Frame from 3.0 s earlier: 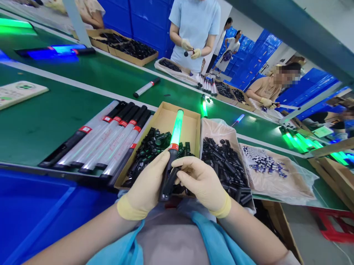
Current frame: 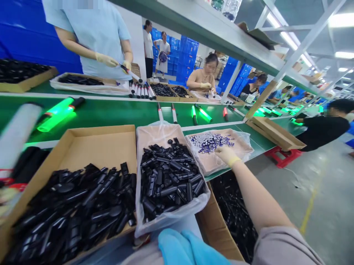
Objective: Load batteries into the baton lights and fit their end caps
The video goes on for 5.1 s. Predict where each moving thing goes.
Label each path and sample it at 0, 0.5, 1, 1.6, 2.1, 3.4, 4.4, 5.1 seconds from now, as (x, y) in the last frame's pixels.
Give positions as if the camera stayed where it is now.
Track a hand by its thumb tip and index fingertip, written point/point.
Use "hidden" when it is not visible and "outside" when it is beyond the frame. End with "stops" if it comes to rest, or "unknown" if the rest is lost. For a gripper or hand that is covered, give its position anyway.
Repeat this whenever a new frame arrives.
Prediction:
baton light with black handle: hidden (145, 168) (139, 171) (128, 168) (147, 171) (131, 177) hidden outside
small blue battery: hidden (189, 163) (155, 203) (148, 206) (143, 209) (127, 208) hidden outside
small blue battery: hidden hidden hidden hidden hidden hidden (113, 228) outside
right hand: (214, 154)/(215, 153) (195, 166)/(194, 169) (162, 206)/(167, 212) (126, 243)/(137, 208) (208, 151)/(207, 152) (212, 149)/(211, 151) (131, 209)/(135, 218) (111, 176)/(107, 176)

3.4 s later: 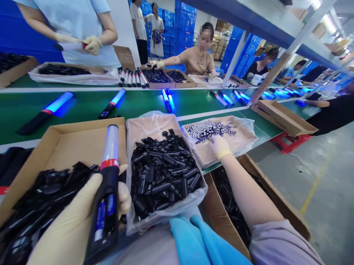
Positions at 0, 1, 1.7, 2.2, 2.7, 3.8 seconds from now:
baton light with black handle: (108, 180) hidden outside outside outside outside
small blue battery: (100, 219) hidden outside outside outside hidden
small blue battery: hidden (73, 253) outside outside outside hidden
black plastic battery cover: hidden hidden hidden (94, 169) outside hidden
right hand: (210, 140)/(210, 141) (94, 229)/(106, 235) (92, 177)/(90, 177) (90, 170)/(93, 168) outside outside

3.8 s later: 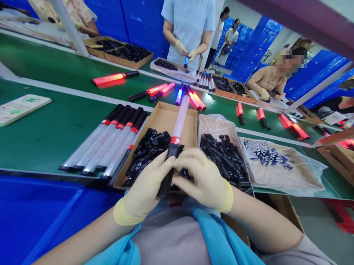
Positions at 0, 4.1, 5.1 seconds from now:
baton light with black handle: (175, 146) (250, 110) hidden
right hand: (171, 179)/(170, 168) (245, 114)/(243, 112) unknown

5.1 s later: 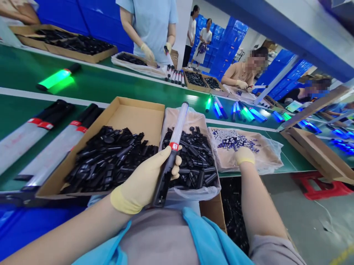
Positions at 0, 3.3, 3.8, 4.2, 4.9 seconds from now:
baton light with black handle: (173, 153) hidden (138, 167) (105, 164) (33, 157)
small blue battery: hidden hidden (111, 204) (77, 201) (4, 193)
small blue battery: hidden hidden (111, 202) (44, 190) (16, 192)

